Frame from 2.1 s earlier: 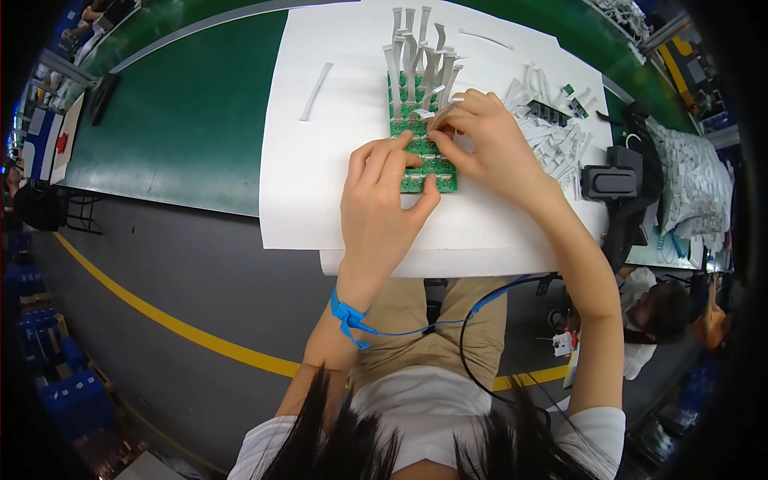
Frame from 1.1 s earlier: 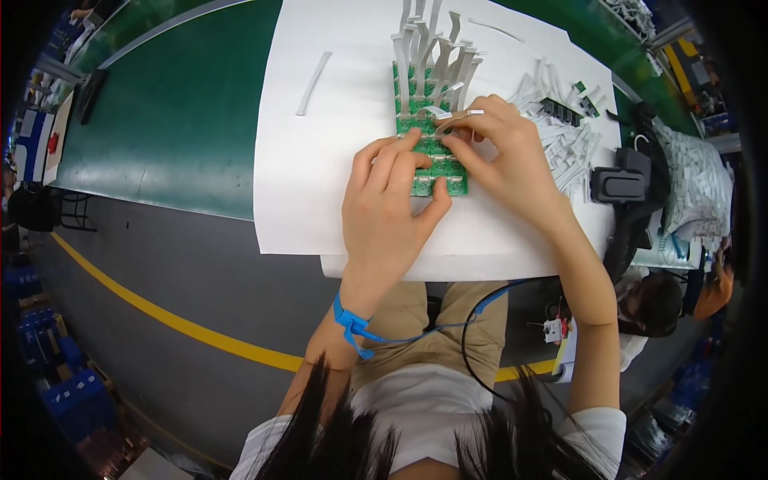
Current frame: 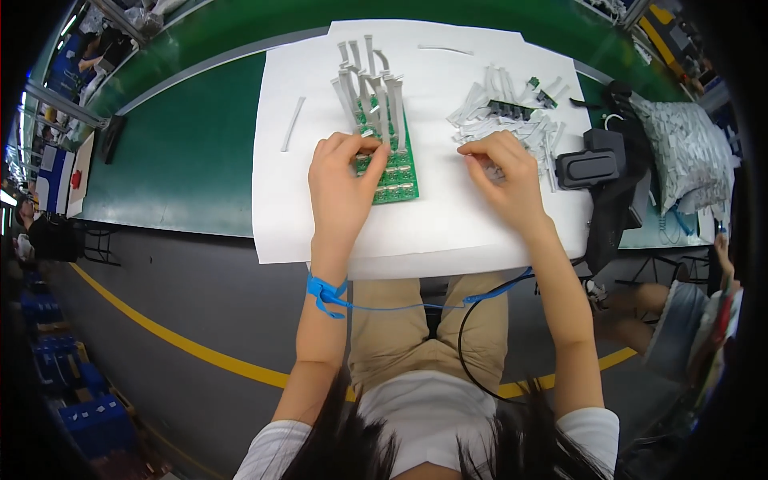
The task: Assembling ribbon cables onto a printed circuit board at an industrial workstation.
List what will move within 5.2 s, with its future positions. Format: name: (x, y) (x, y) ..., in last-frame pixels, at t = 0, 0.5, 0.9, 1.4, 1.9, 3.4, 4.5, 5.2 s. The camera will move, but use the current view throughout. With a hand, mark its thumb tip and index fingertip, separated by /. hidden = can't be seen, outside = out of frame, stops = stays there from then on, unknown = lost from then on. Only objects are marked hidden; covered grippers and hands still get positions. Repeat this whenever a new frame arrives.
white flat ribbon cable: hidden hidden hidden hidden hidden hidden (412, 137) (419, 151)
left hand: (384, 154)/(376, 151) (378, 155)/(375, 149) (376, 156)/(374, 150) (367, 166)/(361, 159) (368, 182)/(368, 173) (403, 180)/(400, 167) (387, 179)/(372, 164) (386, 181)/(378, 169)
right hand: (473, 158)/(468, 151) (478, 149)/(474, 143) (488, 141)/(487, 135) (406, 177)/(396, 161) (406, 191)/(393, 159) (452, 158)/(436, 145) (396, 168)/(395, 165) (399, 174)/(389, 164)

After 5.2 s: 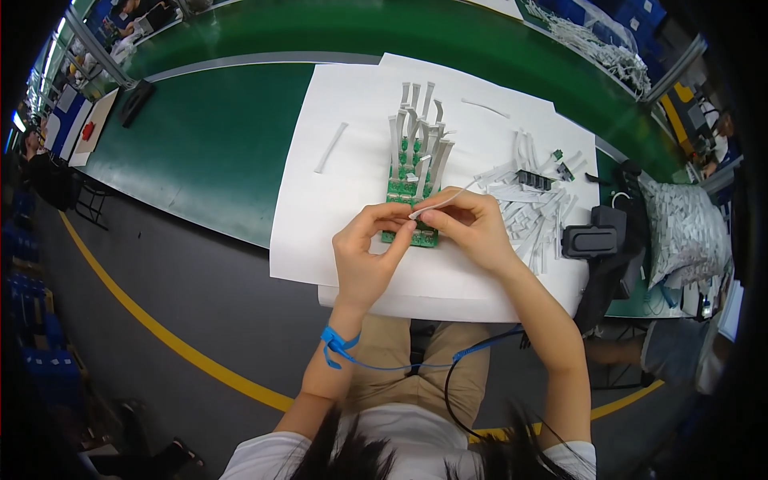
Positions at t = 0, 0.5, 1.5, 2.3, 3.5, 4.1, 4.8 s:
white flat ribbon cable: (446, 200) (457, 202) (455, 183) (432, 184) (438, 195) (450, 192) (441, 198)
left hand: (409, 223)/(405, 209) (411, 221)/(406, 209) (418, 224)/(406, 208) (425, 228)/(401, 209) stops
right hand: (423, 218)/(415, 207) (424, 215)/(420, 206) (431, 201)/(432, 195) (423, 197)/(431, 190) (429, 203)/(425, 195) (432, 203)/(430, 196) (426, 205)/(428, 197)

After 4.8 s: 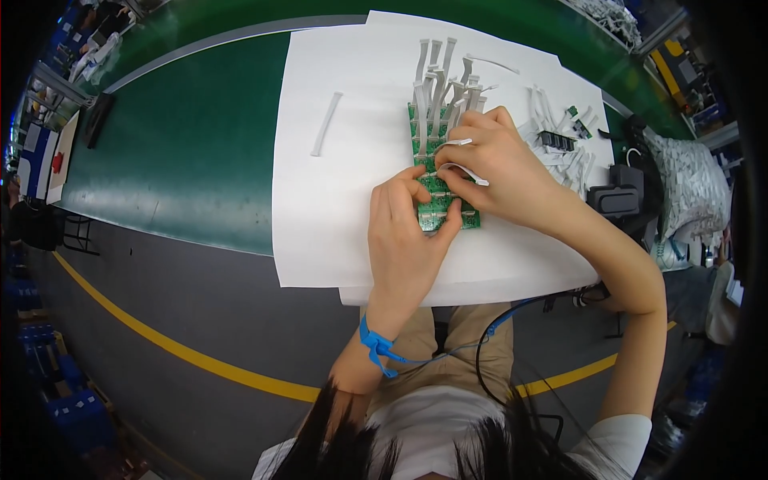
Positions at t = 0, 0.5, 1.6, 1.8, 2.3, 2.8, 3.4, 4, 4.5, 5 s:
white flat ribbon cable: (463, 169) (465, 171) (475, 166) (471, 169) (461, 189) (505, 189) (516, 234) (463, 173) (471, 163) (467, 158)
left hand: (452, 204)/(422, 198) (451, 203)/(423, 197) (453, 203)/(423, 197) (451, 204)/(421, 201) (450, 206)/(424, 197) (450, 207)/(429, 183) (460, 253)/(461, 244) (434, 200)/(426, 188) (461, 228)/(445, 193) (460, 230)/(446, 195)
right hand: (446, 178)/(448, 169) (446, 179)/(448, 169) (455, 175)/(452, 163) (453, 179)/(450, 166) (459, 177)/(457, 171) (470, 192)/(474, 180) (476, 251)/(472, 239) (448, 199)/(444, 187) (458, 175)/(457, 167) (455, 180)/(458, 169)

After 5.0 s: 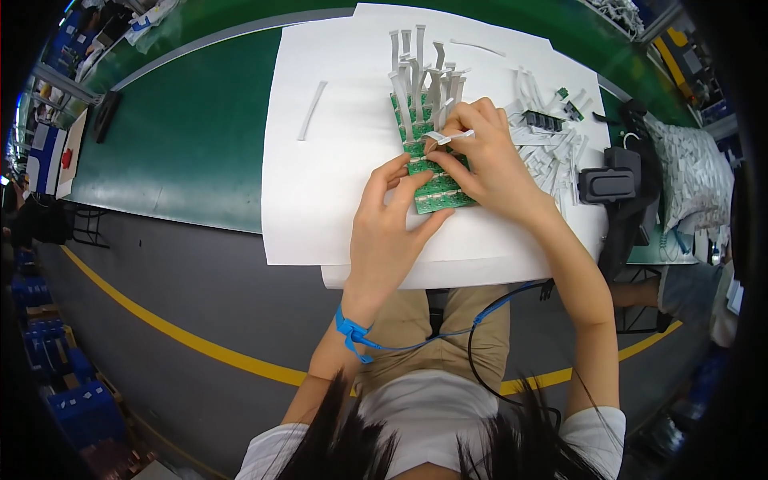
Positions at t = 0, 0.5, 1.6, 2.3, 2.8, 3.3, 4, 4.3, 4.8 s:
green circuit board panel with ribbon cables: (431, 149) (430, 148) (424, 137) (403, 134) (411, 136) (413, 143) stops
white flat ribbon cable: (449, 138) (454, 132) (479, 109) (456, 115) (440, 123) (443, 145) (458, 151) (426, 146) (429, 126)
left hand: (444, 210)/(428, 175) (446, 210)/(429, 176) (438, 177)/(398, 137) (412, 174)/(374, 139) (409, 165)/(379, 138) (444, 169)/(439, 160) (422, 193)/(404, 167) (429, 206)/(415, 186) (434, 206)/(421, 186)
right hand: (437, 160)/(440, 149) (436, 158)/(440, 148) (474, 142)/(486, 143) (445, 149)/(459, 142) (451, 147)/(453, 128) (446, 150)/(436, 139) (438, 176)/(440, 169) (418, 162)/(419, 149) (419, 153)/(424, 146)

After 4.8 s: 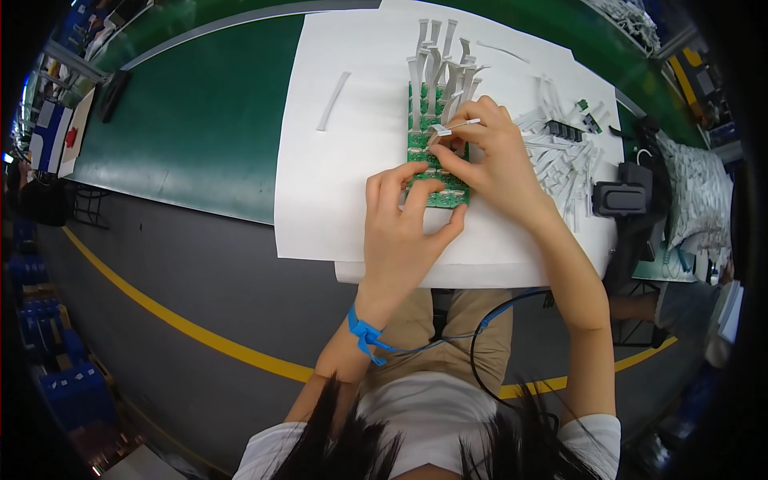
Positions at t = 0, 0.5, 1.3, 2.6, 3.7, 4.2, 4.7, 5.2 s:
white flat ribbon cable: (452, 126) (451, 121) (447, 127) (449, 153) (449, 143) (445, 141) (437, 157) (431, 141)
left hand: (451, 207)/(440, 187) (453, 208)/(440, 188) (455, 208)/(440, 188) (454, 208)/(440, 187) (453, 207)/(440, 187) (453, 209)/(440, 187) (452, 208)/(435, 184) (448, 207)/(419, 153)
right hand: (439, 153)/(445, 146) (439, 151)/(445, 147) (438, 153)/(445, 147) (437, 162)/(442, 144) (441, 158)/(438, 141) (444, 153)/(437, 142) (442, 163)/(440, 149) (450, 168)/(438, 151)

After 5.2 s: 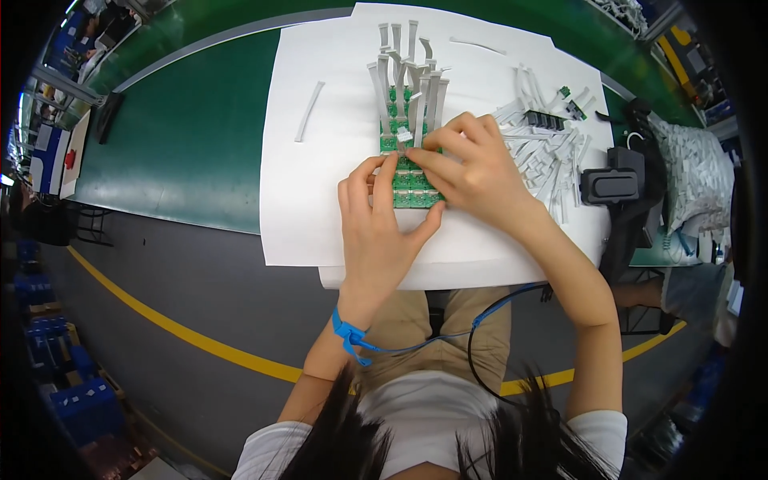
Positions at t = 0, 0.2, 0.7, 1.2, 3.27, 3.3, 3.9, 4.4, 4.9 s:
green circuit board panel with ribbon cables: (410, 146) (410, 146) (410, 146) (410, 146) (410, 146) (410, 146) (401, 133) (417, 132) (420, 125)
left hand: (431, 206)/(396, 156) (427, 204)/(395, 153) (414, 203)/(396, 155) (405, 199)/(395, 153) (411, 197)/(390, 163) (412, 196)/(391, 162) (419, 169)/(353, 120) (415, 172)/(381, 122) (412, 162)/(393, 123)
right hand: (429, 168)/(414, 152) (423, 166)/(411, 150) (473, 132)/(468, 122) (436, 180)/(425, 163) (429, 182)/(409, 157) (437, 180)/(418, 157) (460, 138)/(437, 131) (435, 93)/(408, 93) (436, 133)/(408, 97)

